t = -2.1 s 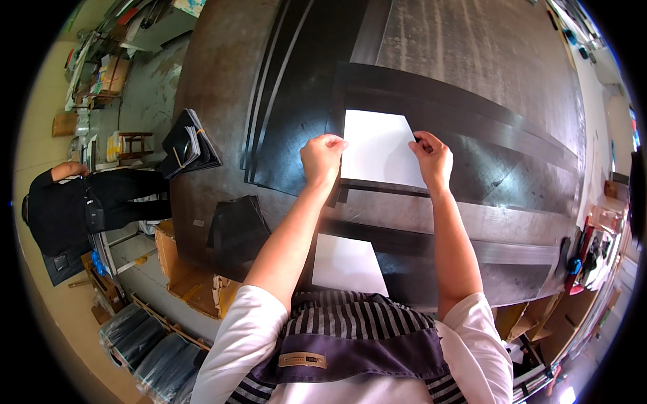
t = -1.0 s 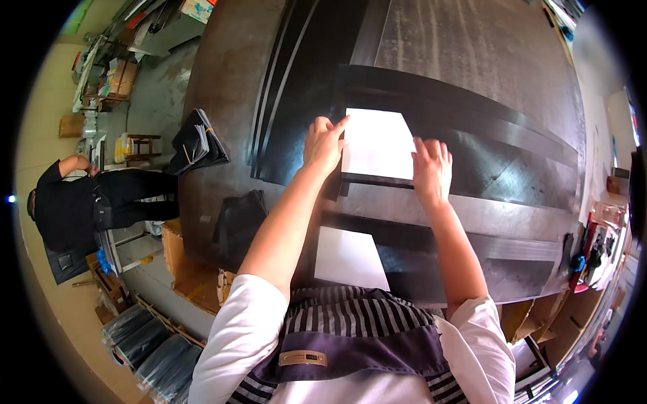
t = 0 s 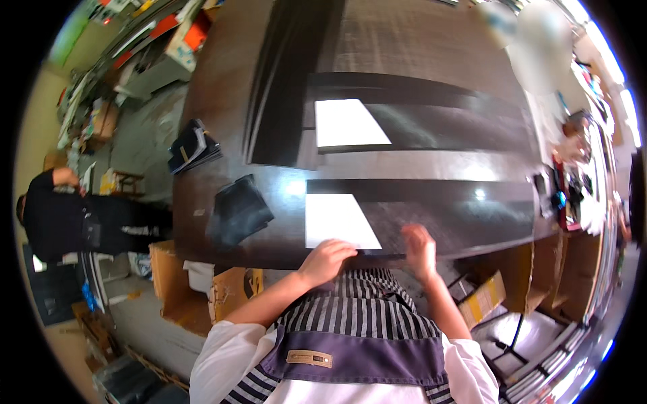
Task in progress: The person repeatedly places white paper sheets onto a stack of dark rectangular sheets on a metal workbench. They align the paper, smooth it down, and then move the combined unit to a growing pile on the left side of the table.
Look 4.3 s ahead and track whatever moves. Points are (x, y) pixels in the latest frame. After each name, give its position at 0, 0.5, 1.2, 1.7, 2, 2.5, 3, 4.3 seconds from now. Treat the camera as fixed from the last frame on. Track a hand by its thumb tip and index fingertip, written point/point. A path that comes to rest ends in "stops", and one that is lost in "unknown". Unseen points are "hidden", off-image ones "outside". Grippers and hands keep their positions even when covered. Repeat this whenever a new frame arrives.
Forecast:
narrow white-backed strip: hidden (552, 189) (546, 190) (567, 191) (558, 202) (570, 192) (545, 211) (535, 211)
left hand: (340, 253)/(353, 250) (416, 240)/(427, 239) (499, 233)/(505, 228) (519, 225)/(518, 217) (525, 207)/(520, 208) (533, 219)/(530, 215) (517, 228)/(515, 228) (511, 220)/(508, 216)
right hand: (409, 236)/(406, 229) (462, 253)/(465, 247) (534, 204)/(541, 207) (548, 207)/(551, 207) (534, 230)/(536, 226) (549, 212)/(552, 208) (526, 238)/(524, 234) (521, 232)/(523, 230)

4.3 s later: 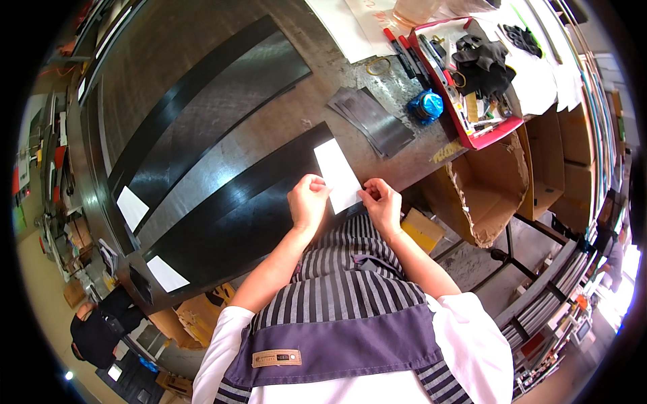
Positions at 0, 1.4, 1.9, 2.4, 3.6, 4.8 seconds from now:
long black sheet: (197, 116) (184, 132) (240, 219) (259, 213) (243, 217) (243, 217)
narrow white-backed strip: (338, 176) (327, 185) hidden hidden hidden hidden
narrow white-backed strip: (372, 121) (372, 121) (372, 121) (372, 121) (340, 161) (339, 179)
left hand: (330, 186)/(321, 184) (204, 160)/(227, 161) (185, 269)/(181, 267) (210, 272)/(205, 285) (342, 182)/(341, 169) (327, 190)/(321, 186)
right hand: (361, 193)/(367, 188) (281, 20)/(285, 8) (351, 171)/(356, 157) (353, 173)/(355, 158) (359, 200)/(357, 182) (362, 200)/(367, 192)

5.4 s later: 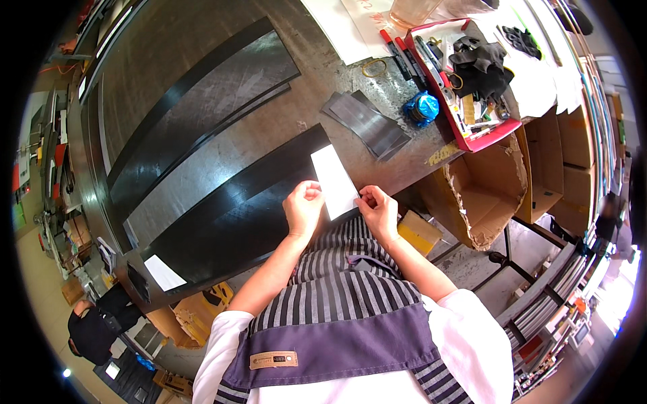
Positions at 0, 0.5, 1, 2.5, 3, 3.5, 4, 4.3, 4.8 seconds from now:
long black sheet: (197, 115) (197, 115) (197, 115) (197, 115) (197, 115) (195, 119) (158, 129) (162, 169) (171, 243)
left hand: (323, 193)/(317, 187) (324, 194)/(317, 187) (324, 196)/(314, 184) (258, 227)/(250, 207) (247, 183)/(239, 169) (223, 153)/(208, 136) (151, 189)/(161, 177) (141, 202)/(144, 196) (179, 271)/(177, 270)
right hand: (358, 201)/(363, 194) (358, 201)/(364, 192) (356, 198)/(342, 184) (356, 193)/(367, 184) (332, 212)/(331, 214) (298, 55)/(311, 50) (309, 32)/(312, 25) (357, 103)/(355, 97) (366, 136)/(371, 136)

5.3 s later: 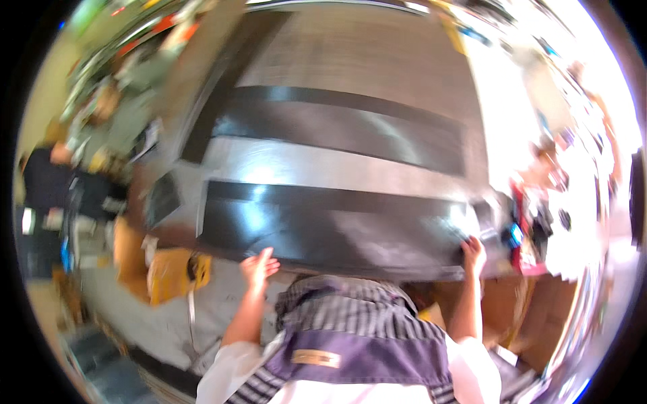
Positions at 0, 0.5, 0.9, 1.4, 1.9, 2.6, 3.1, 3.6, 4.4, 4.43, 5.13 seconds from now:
narrow white-backed strip: (486, 228) (486, 228) (486, 228) (480, 227) (467, 241) (459, 247) (455, 248) (457, 248) (463, 247) stops
left hand: (270, 248)/(269, 256) (360, 264)/(358, 249) (400, 277)/(411, 253) (441, 271)/(449, 258) (456, 250)/(453, 242) (442, 246)/(441, 244) (440, 246)/(436, 239) (442, 246)/(437, 240) (367, 264)/(362, 254) (358, 270)/(353, 260) (231, 286)/(222, 280)
right hand: (464, 245)/(472, 239) (450, 254)/(460, 243) (467, 253)/(475, 245) (485, 246)/(493, 247) (458, 276)/(467, 267) (459, 270)/(460, 269) (453, 270)/(456, 269) (452, 270)/(456, 269) (423, 257)/(442, 228) (423, 257)/(442, 228) (302, 301)/(298, 289)

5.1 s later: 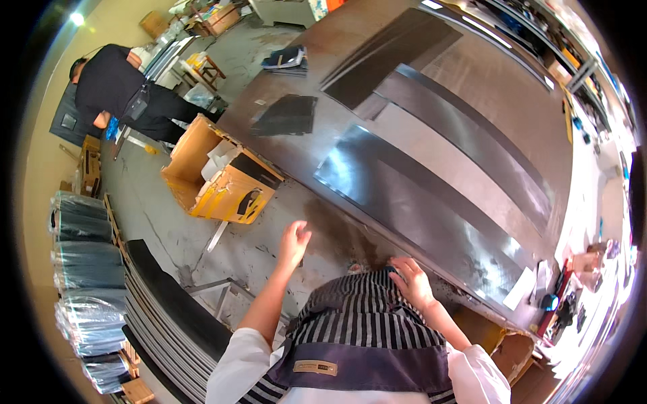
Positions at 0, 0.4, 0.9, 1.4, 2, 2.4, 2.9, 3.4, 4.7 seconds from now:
large white trapezoid sheet: (286, 115) (286, 115) (291, 114) (285, 108) (296, 140) (346, 165) (356, 169) (354, 171) (354, 176)
left hand: (309, 234)/(304, 224) (286, 161)/(277, 154) (277, 166)/(273, 157) (278, 138)/(277, 127) (287, 148)/(298, 151) (328, 163)/(328, 165) (338, 158)/(337, 157) (336, 159)/(334, 157) (334, 162)/(335, 157)
right hand: (392, 276)/(394, 264) (377, 231)/(377, 221) (313, 140)/(322, 135) (311, 131)/(318, 126) (316, 161)/(334, 158) (367, 187)/(373, 190) (379, 188)/(389, 181) (377, 189)/(386, 181) (365, 197)/(365, 186)

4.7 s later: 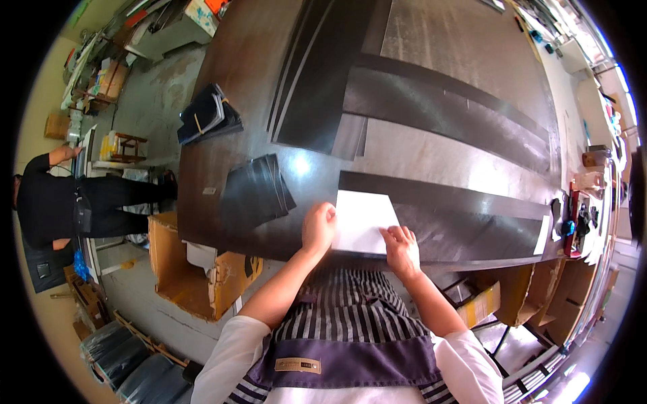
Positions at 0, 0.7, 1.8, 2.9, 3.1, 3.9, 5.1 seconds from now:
long black sheet: (455, 109) (458, 109) (444, 230) (438, 218) stops
large white trapezoid sheet: (255, 192) (255, 192) (255, 192) (248, 195) (250, 194) (291, 235) (365, 229)
left hand: (334, 217)/(332, 211) (345, 107)/(324, 105) (323, 239)/(323, 218) (252, 230)/(250, 217) (256, 226)/(253, 212) (286, 244)/(296, 237) (335, 235)/(330, 232)
right hand: (389, 242)/(383, 231) (414, 147)/(423, 131) (490, 256)/(491, 260) (283, 209)/(292, 197) (281, 201)/(296, 187) (332, 236)/(344, 207) (392, 236)/(400, 216)

